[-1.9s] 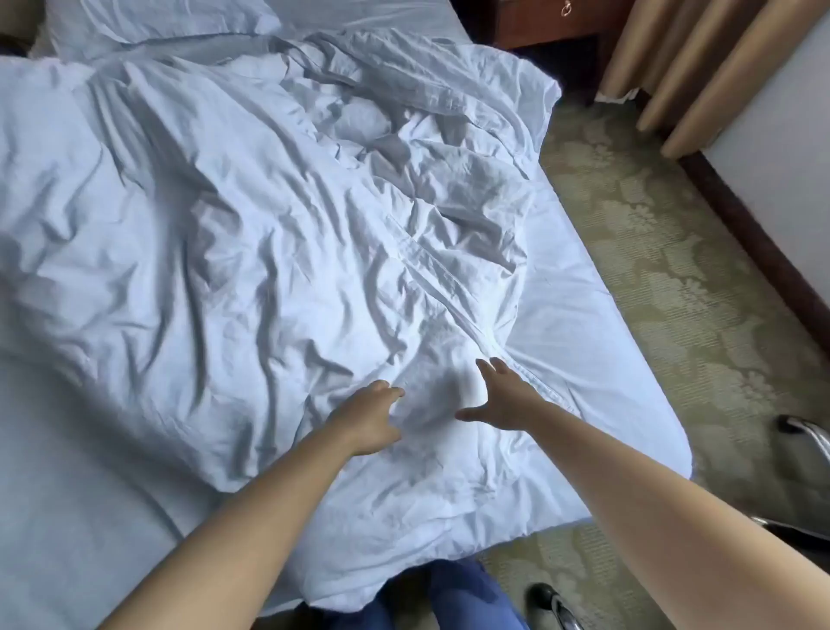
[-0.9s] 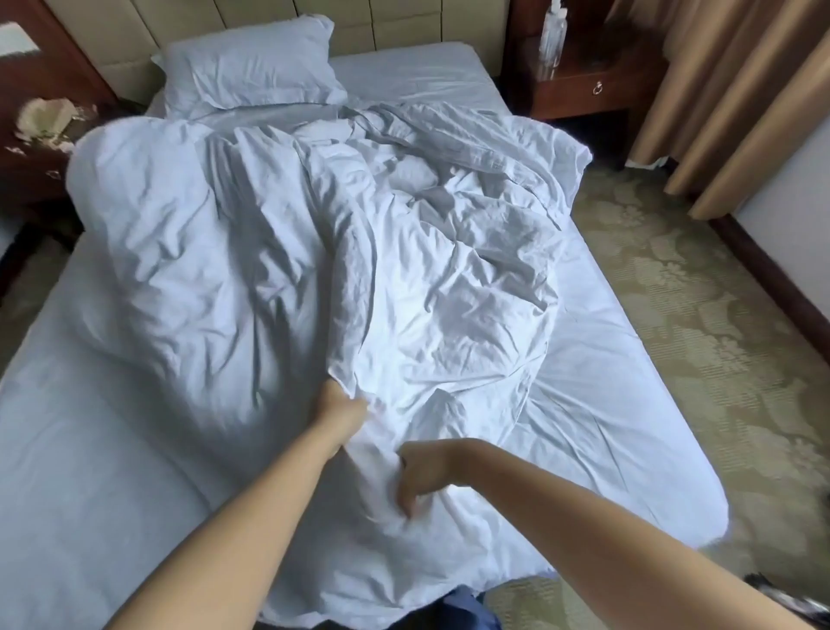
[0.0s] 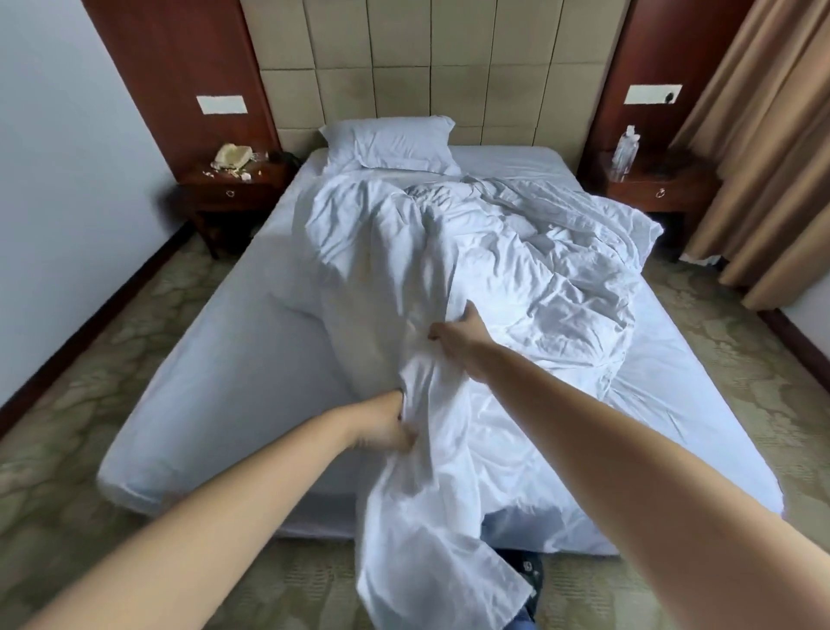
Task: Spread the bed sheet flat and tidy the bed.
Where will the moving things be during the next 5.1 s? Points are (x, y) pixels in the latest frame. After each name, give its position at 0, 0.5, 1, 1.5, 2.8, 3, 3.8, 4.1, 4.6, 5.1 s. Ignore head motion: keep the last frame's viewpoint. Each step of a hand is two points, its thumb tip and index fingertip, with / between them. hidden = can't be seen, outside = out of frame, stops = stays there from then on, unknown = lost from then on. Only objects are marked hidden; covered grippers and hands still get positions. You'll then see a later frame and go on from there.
white duvet: (460, 305) (458, 278) (469, 274) (374, 280) (208, 262) (140, 258) (58, 262) (127, 267) (252, 249) (301, 226)
left hand: (409, 448)/(422, 423) (390, 282)/(397, 287) (369, 276)/(365, 269) (242, 268)/(254, 266) (129, 308)/(149, 307) (93, 297)/(111, 295) (2, 325)/(33, 321) (68, 292)/(93, 295) (202, 236)/(220, 241) (258, 216)/(277, 224)
right hand: (427, 332)/(439, 316) (428, 343)/(398, 320) (414, 330)/(406, 309) (291, 313)/(279, 316) (158, 343)/(170, 342) (114, 342)/(135, 342) outside/(23, 380) (82, 330)/(125, 316) (215, 261)/(246, 253) (276, 239)/(304, 235)

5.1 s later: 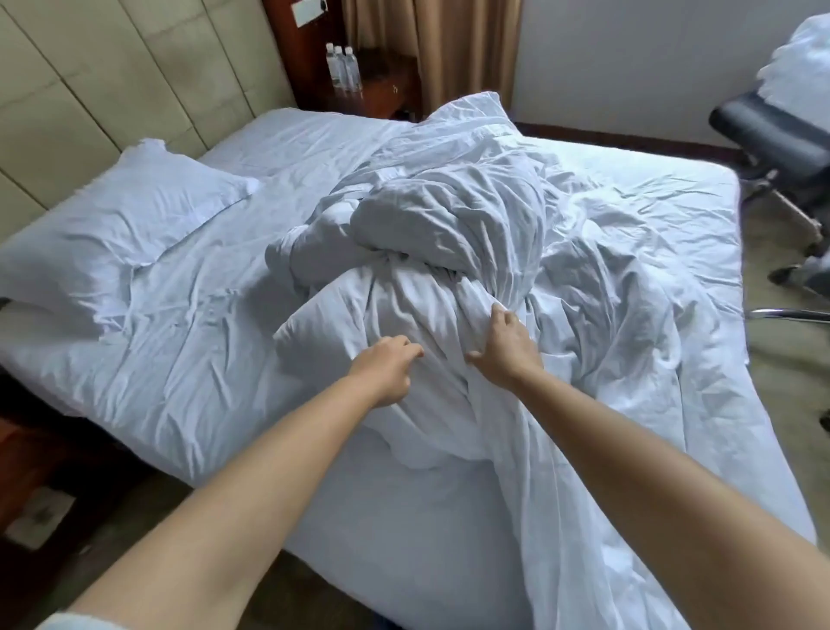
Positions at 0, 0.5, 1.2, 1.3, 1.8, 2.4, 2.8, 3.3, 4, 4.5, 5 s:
white duvet: (506, 292) (454, 295) (440, 325) (427, 348) (412, 427) (402, 340) (407, 312) (416, 285) (417, 291) (421, 281) (432, 272)
left hand: (396, 367)/(420, 347) (388, 306)/(431, 281) (351, 355)/(352, 352) (344, 367)/(344, 359) (242, 487)/(262, 490) (315, 370)/(330, 361) (348, 349)/(368, 316) (274, 267)/(273, 268) (355, 304)/(353, 253) (381, 301)/(385, 238) (370, 258)/(399, 263)
right hand: (469, 351)/(498, 304) (425, 366)/(432, 326) (391, 422)/(385, 386) (383, 436)/(375, 403) (319, 560)/(326, 519) (325, 368)/(385, 323) (393, 316)/(404, 283) (521, 230)/(527, 210) (393, 281)/(368, 233) (435, 257)/(418, 225) (488, 218)/(469, 194)

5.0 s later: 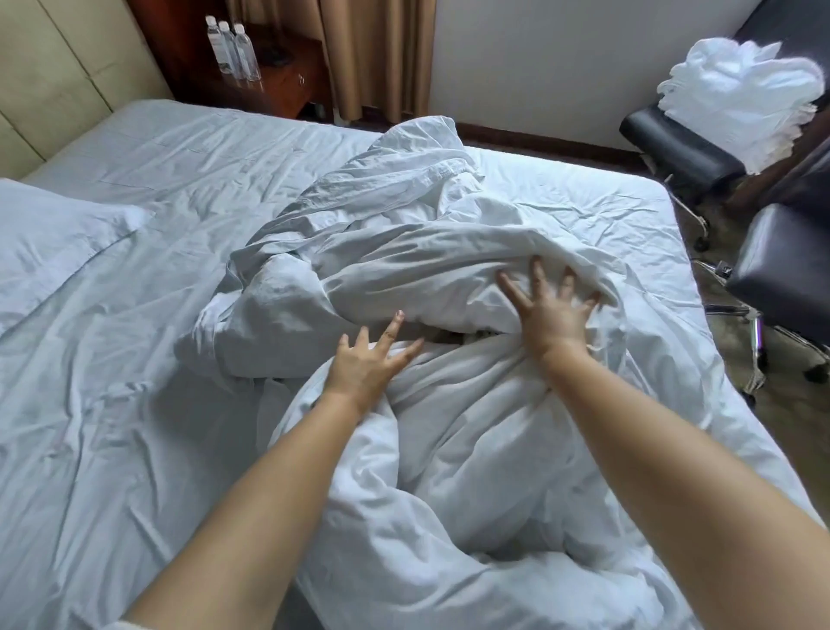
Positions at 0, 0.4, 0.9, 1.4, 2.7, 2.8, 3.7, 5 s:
white duvet: (454, 364) (456, 369) (481, 406) (518, 477) (410, 488) (412, 510) outside (458, 442)
left hand: (376, 361)/(409, 355) (357, 384)/(391, 355) (369, 442)/(375, 388) (371, 548)/(368, 496) (246, 578)/(248, 582) (287, 600)/(281, 581) outside (410, 499)/(394, 456)
right hand: (530, 301)/(499, 269) (559, 346)/(536, 301) (515, 429)/(496, 364) (407, 598)/(428, 513) outside/(348, 589) outside/(357, 591) outside (445, 501)/(458, 459)

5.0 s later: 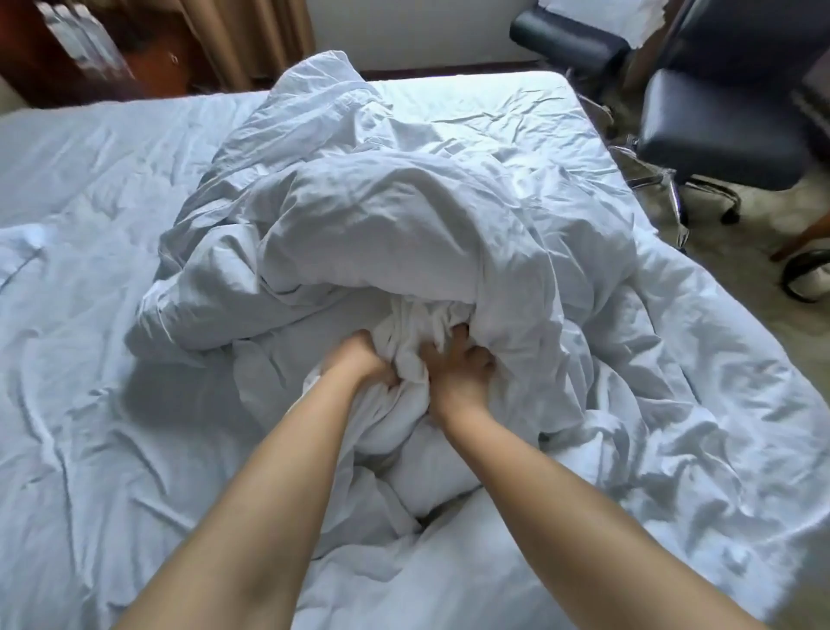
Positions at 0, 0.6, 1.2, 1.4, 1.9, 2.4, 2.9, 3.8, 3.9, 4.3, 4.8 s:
white duvet: (428, 318) (395, 290) (394, 335) (383, 334) (378, 312) (388, 272) (383, 269) (369, 313) (367, 308) (369, 284) (369, 280)
left hand: (398, 378)/(375, 353) (197, 270)/(188, 247) (266, 402)/(243, 374) (273, 393)/(256, 363) (337, 331)/(327, 299) (365, 323)/(362, 305) (326, 263)/(338, 261) (318, 357)/(299, 294) (326, 351)/(310, 292) (355, 333)/(346, 281) (337, 314)/(333, 307)
right hand: (431, 371)/(432, 334) (507, 165)/(503, 158) (392, 340)/(389, 321) (359, 350)/(347, 324) (351, 320)/(334, 288) (412, 297)/(386, 241) (420, 227)/(387, 184) (361, 307)/(331, 247) (350, 318)/(323, 251) (390, 279)/(357, 236) (407, 265)/(376, 219)

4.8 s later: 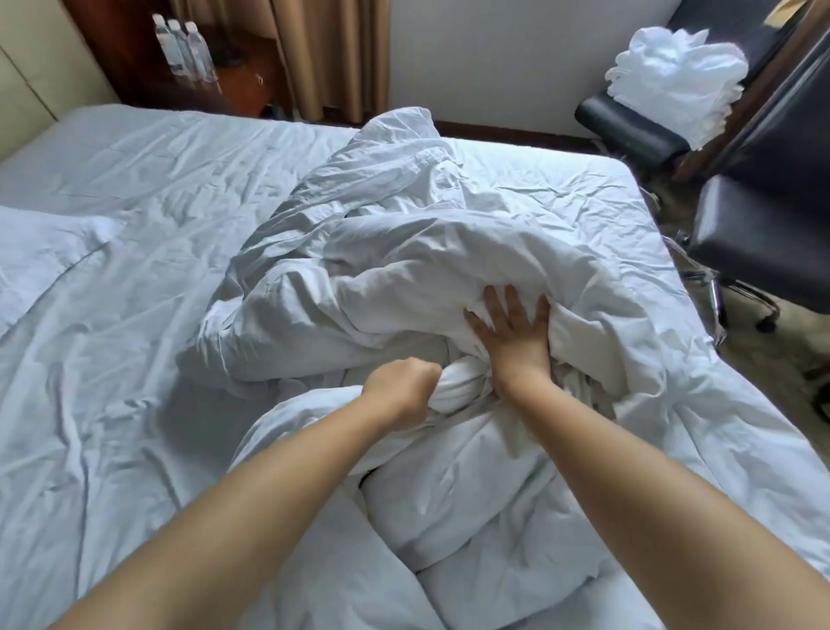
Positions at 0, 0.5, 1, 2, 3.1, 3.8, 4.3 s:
white duvet: (454, 364) (415, 412) (437, 378) (421, 427) outside outside outside
left hand: (417, 394)/(418, 388) (296, 454)/(307, 435) (408, 401)/(423, 341) (217, 462)/(237, 465) outside outside outside
right hand: (490, 353)/(468, 301) (455, 374)/(438, 331) (458, 382)/(448, 313) (339, 403)/(343, 388) outside/(213, 619) outside outside

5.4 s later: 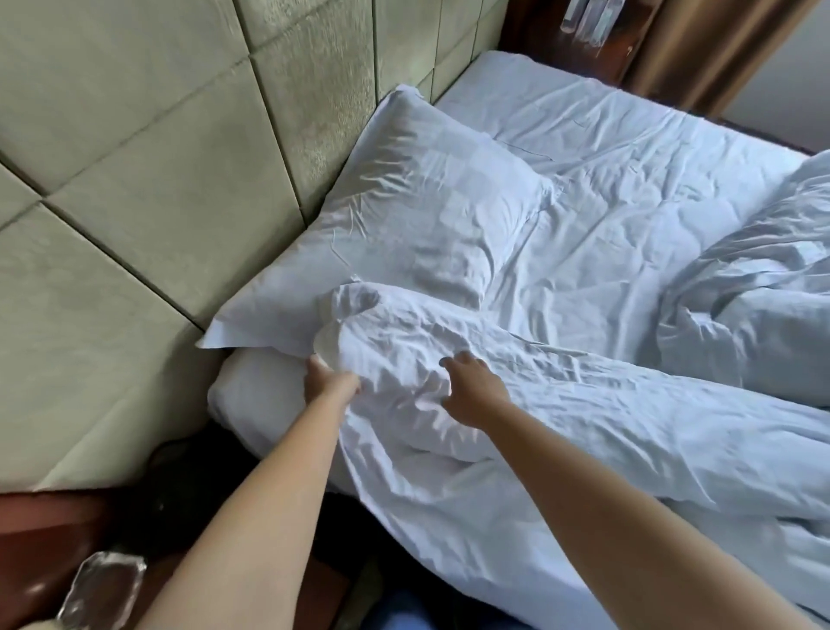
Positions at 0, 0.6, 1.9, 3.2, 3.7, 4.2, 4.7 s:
white duvet: (661, 442) (650, 404) (566, 307) (571, 347) (826, 462) stops
left hand: (359, 389)/(326, 363) (456, 345)/(461, 298) (312, 195)/(321, 196) (332, 261)/(338, 221) (568, 468)/(574, 440) outside outside
right hand: (446, 392)/(441, 360) (499, 382)/(504, 318) (393, 163)/(384, 165) (387, 265)/(411, 206) (684, 507)/(708, 448) outside outside

